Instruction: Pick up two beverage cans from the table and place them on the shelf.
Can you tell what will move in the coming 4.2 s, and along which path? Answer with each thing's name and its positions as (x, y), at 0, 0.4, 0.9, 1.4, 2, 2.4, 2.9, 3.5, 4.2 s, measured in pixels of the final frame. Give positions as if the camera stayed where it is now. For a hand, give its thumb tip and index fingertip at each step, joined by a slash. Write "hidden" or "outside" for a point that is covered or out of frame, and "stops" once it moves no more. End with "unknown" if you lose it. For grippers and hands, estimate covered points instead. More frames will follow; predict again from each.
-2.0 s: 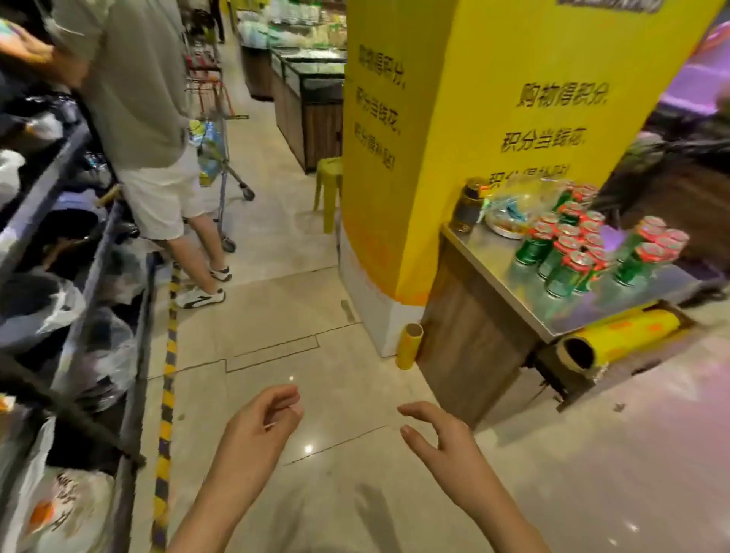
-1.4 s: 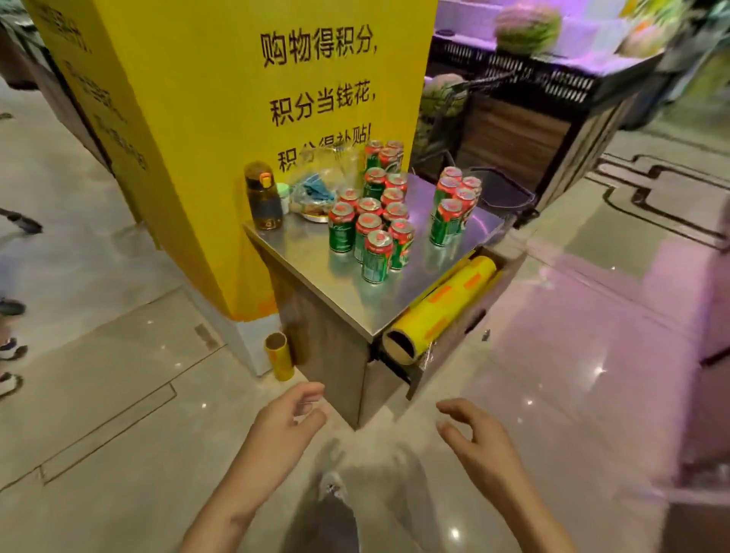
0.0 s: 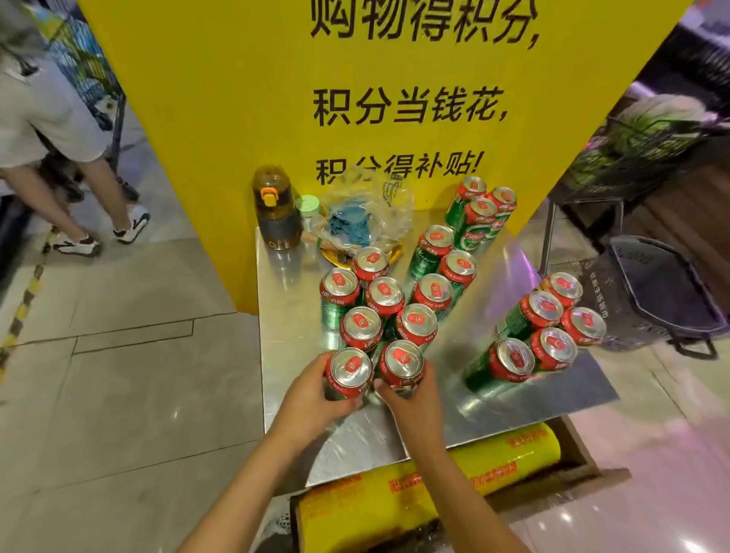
small green and red beer can: (348, 374) (350, 379) (315, 414) outside hidden hidden hidden hidden hidden
small green and red beer can: (400, 368) (400, 378) (396, 395) (200, 530) hidden hidden hidden hidden hidden
left hand: (366, 403)/(352, 356) (378, 405)/(350, 354) (350, 433)/(313, 393) outside unknown
right hand: (375, 385)/(400, 355) (379, 407)/(397, 366) (375, 427)/(388, 382) outside/(181, 480) unknown

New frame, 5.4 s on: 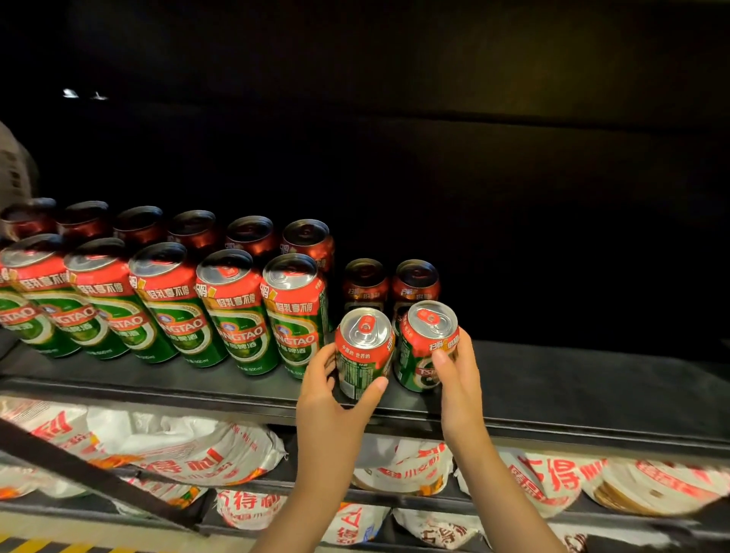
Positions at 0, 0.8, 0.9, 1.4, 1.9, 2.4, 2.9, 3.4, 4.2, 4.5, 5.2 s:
small green and red beer can: (364, 353) (358, 354) (358, 354) (356, 351) (358, 351) (358, 352) (356, 349) (355, 341) (355, 337) (355, 337) (354, 344)
small green and red beer can: (425, 345) (416, 349) (417, 350) (411, 352) (411, 351) (410, 352) (413, 349) (411, 343) (409, 342) (409, 341) (410, 350)
left hand: (384, 383)/(346, 341) (375, 387)/(338, 347) (373, 388)/(336, 345) (359, 384)/(331, 347) (382, 378)/(335, 347) (372, 387)/(331, 349) (365, 385)/(333, 351) (366, 375)/(332, 351) (361, 370)/(334, 348) (357, 372)/(333, 347) (427, 481)/(434, 452)
right hand: (427, 353)/(433, 318) (412, 354)/(430, 322) (418, 355)/(429, 323) (404, 361)/(428, 327) (401, 364)/(427, 326) (402, 364)/(426, 330) (388, 373)/(427, 326) (389, 371)/(431, 330) (389, 369)/(430, 330) (390, 369)/(429, 327) outside/(536, 518)

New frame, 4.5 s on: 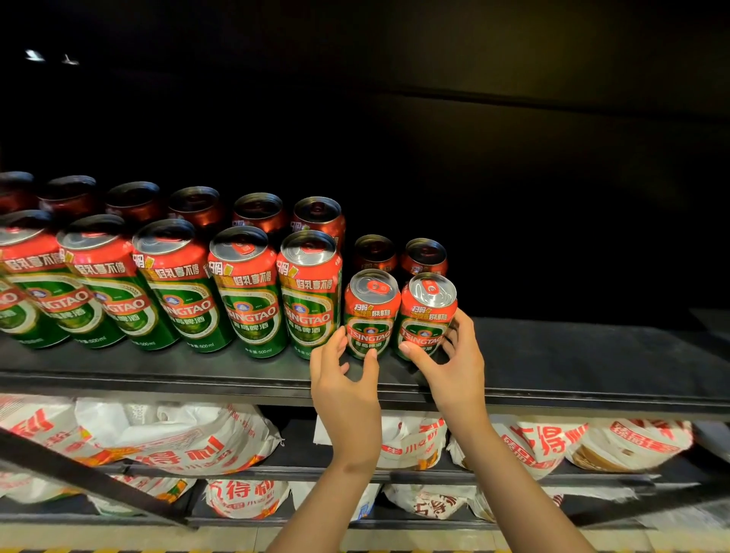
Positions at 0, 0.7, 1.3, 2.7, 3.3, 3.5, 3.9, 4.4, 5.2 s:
left hand: (371, 349)/(345, 326) (449, 447)/(452, 420) unknown
right hand: (402, 345)/(439, 303) (549, 509)/(551, 472) unknown

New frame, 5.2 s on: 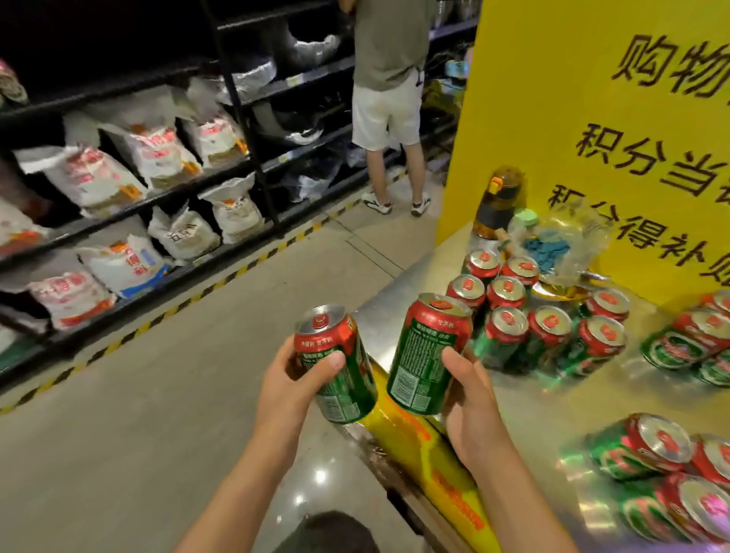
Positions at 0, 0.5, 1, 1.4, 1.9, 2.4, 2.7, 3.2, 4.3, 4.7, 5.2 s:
small green and red beer can: (336, 365) (88, 309) (1, 216) outside outside outside (2, 75) (36, 65) (48, 73) (44, 71) (41, 71)
small green and red beer can: (428, 355) (173, 267) (72, 189) (58, 130) (40, 116) (35, 88) (37, 66) (59, 56) (66, 61) stops
left hand: (342, 364)/(332, 327) (73, 295)/(85, 284) outside outside outside outside (8, 62)/outside (42, 57)/(26, 55) (61, 72)/(43, 77) stops
right hand: (444, 372)/(425, 334) (157, 262)/(192, 259) (52, 181)/(94, 195) (41, 118)/(72, 139) (27, 107)/(46, 123) (28, 84)/(41, 92) (26, 60)/(45, 73) (53, 59)/(60, 56) (67, 71)/(67, 61) stops

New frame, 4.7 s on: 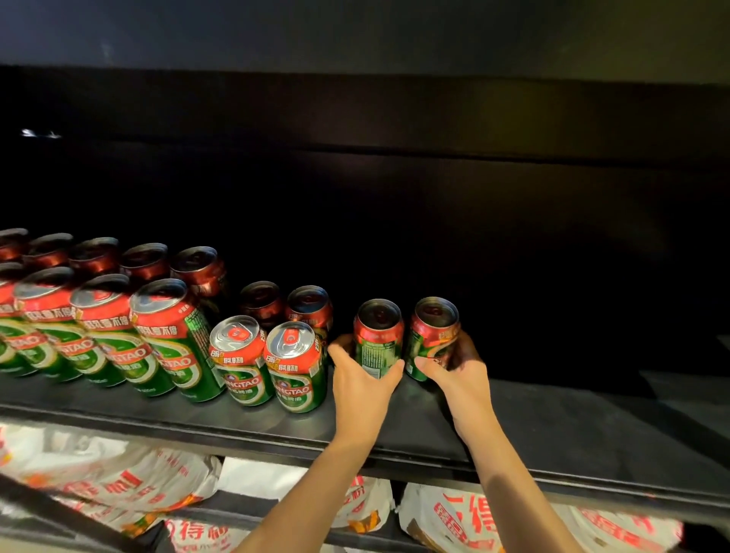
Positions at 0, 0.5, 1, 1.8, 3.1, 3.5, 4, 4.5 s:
small green and red beer can: (379, 337) (373, 336) (378, 338) (381, 336) (368, 330) stops
small green and red beer can: (432, 339) (432, 340) (432, 341) (434, 341) (417, 338) (416, 336) stops
left hand: (404, 362)/(360, 348) (402, 357)/(363, 354) (402, 361)/(359, 348) (397, 359)/(361, 343) (375, 358)/(352, 350) (371, 359)/(354, 356) (384, 351)/(344, 348) (378, 356)/(341, 345)
right hand: (413, 363)/(433, 330) (411, 365)/(437, 328) (415, 360)/(436, 329) (415, 362)/(436, 331) (398, 368)/(419, 337) (401, 368)/(423, 333) (400, 363)/(423, 327) (397, 366)/(419, 326)

